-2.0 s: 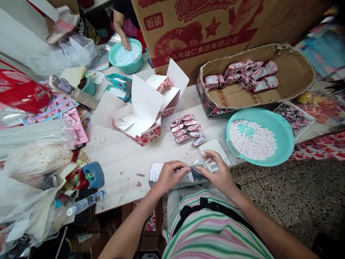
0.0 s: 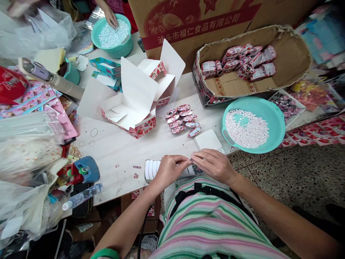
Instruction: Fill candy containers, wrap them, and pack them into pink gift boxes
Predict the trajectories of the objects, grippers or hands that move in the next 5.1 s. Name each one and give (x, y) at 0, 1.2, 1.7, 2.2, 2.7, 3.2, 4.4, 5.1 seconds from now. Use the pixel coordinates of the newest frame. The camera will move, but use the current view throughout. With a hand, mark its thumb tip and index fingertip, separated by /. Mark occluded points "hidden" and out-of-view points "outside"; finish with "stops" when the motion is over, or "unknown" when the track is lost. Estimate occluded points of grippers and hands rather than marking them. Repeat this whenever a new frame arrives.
holographic sticker sheet: (164, 170) (172, 168) (169, 159) (169, 154) stops
small holographic sticker strip: hidden (184, 147) (196, 126) (196, 120) (192, 117) (188, 116) (192, 115) (189, 117)
left hand: (191, 162)/(192, 164) (175, 144)/(176, 144) (175, 133)/(175, 131) (193, 120)/(192, 121) (189, 117)/(186, 117) (183, 116)/(181, 116) (189, 113)/(188, 111) (183, 117)/(183, 115)
right hand: (198, 166)/(190, 159) (198, 156)/(193, 154) (201, 126)/(200, 127) (201, 114)/(200, 118) (200, 112)/(200, 115) (197, 112)/(196, 114) (198, 111)/(196, 113) (194, 114)/(194, 113)

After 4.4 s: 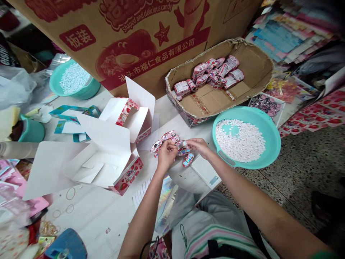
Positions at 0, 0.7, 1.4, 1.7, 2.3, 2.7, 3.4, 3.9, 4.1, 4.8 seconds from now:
holographic sticker sheet: (169, 203) (169, 203) (169, 203) (169, 203) (169, 203) (169, 203) (178, 214) (165, 247) outside outside
left hand: (177, 148)/(175, 145) (172, 149)/(172, 147) (171, 148)/(172, 145) (171, 149)/(171, 145) (173, 148)/(168, 146) (163, 158)/(161, 157) (166, 203)/(163, 193) (168, 254)/(169, 239) outside/(157, 256) outside
right hand: (186, 142)/(185, 143) (184, 142)/(183, 140) (183, 141)/(183, 142) (184, 141)/(184, 142) (184, 142)/(189, 137) (189, 142)/(191, 140) unknown

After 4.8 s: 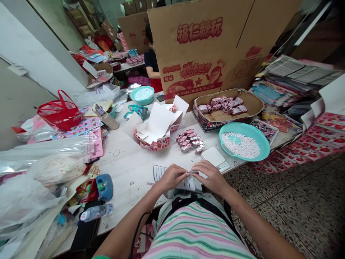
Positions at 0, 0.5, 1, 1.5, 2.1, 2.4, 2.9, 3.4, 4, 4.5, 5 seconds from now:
holographic sticker sheet: (181, 181) (182, 182) (181, 181) (181, 181) (181, 182) (179, 180) (178, 177) (179, 174) stops
small holographic sticker strip: hidden hidden hidden hidden hidden hidden (197, 149) (194, 131) stops
left hand: (191, 174)/(185, 182) (191, 174)/(193, 168) (189, 170)/(192, 172) (188, 168)/(189, 174) (186, 168)/(188, 172) (184, 164)/(187, 166) (173, 154)/(173, 153) (192, 131)/(190, 132) (190, 130)/(189, 131) stops
right hand: (195, 175)/(190, 172) (194, 172)/(195, 173) (194, 171)/(189, 167) (194, 172)/(189, 169) (194, 173)/(189, 169) (192, 171)/(188, 170) (202, 143)/(200, 144) (197, 126)/(197, 129) (197, 128)/(197, 130) stops

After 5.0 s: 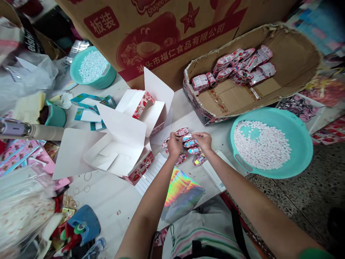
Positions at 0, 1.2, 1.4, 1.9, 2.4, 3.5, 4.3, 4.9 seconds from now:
holographic sticker sheet: (175, 189) (174, 189) (175, 189) (175, 192) (183, 224) (196, 252) outside outside
left hand: (181, 138)/(179, 136) (167, 182)/(154, 172) (166, 181)/(154, 170) (160, 190)/(162, 186) (170, 250)/(169, 244) outside outside unknown
right hand: (193, 134)/(193, 135) (204, 162)/(207, 163) (209, 189)/(210, 189) (212, 211)/(210, 209) (199, 257)/(196, 235) outside outside unknown

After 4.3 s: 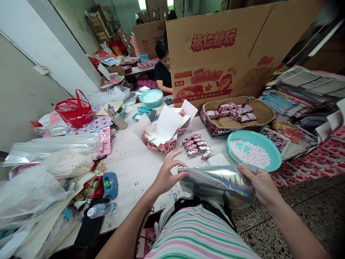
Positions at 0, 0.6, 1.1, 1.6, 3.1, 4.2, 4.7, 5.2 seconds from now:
holographic sticker sheet: (217, 183) (207, 181) (201, 181) (199, 178) (196, 175) (202, 173) (205, 167) (207, 171)
left hand: (189, 174)/(187, 169) (200, 171)/(201, 173) (198, 170)/(201, 176) (196, 170)/(198, 179) (196, 181)/(196, 171) (187, 163)/(188, 172) (188, 164)/(187, 174) (190, 164)/(187, 176)
right hand: (239, 168)/(237, 165) (214, 170)/(212, 158) (203, 172)/(198, 169) (201, 174)/(196, 168) (200, 173)/(200, 177) (195, 171)/(196, 172) (199, 173)/(194, 161) (200, 177)/(195, 164)

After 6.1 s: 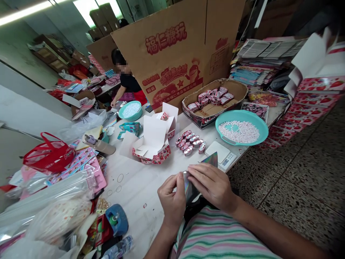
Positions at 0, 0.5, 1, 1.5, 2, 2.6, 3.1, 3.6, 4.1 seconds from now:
holographic sticker sheet: (197, 178) (196, 178) (196, 181) (190, 189) (194, 183) (190, 182) stops
small holographic sticker strip: hidden hidden hidden (194, 163) (195, 143) (187, 133) (186, 128) stops
left hand: (182, 176)/(185, 188) (182, 177)/(185, 189) (184, 176)/(188, 181) (168, 162)/(170, 164) (179, 166)/(175, 161) (186, 138)/(187, 141) (183, 131)/(184, 133) stops
right hand: (194, 180)/(187, 171) (194, 181)/(186, 174) (191, 176)/(188, 176) (200, 160)/(200, 162) (199, 143)/(202, 142) (191, 132)/(195, 132) (189, 127)/(192, 127) unknown

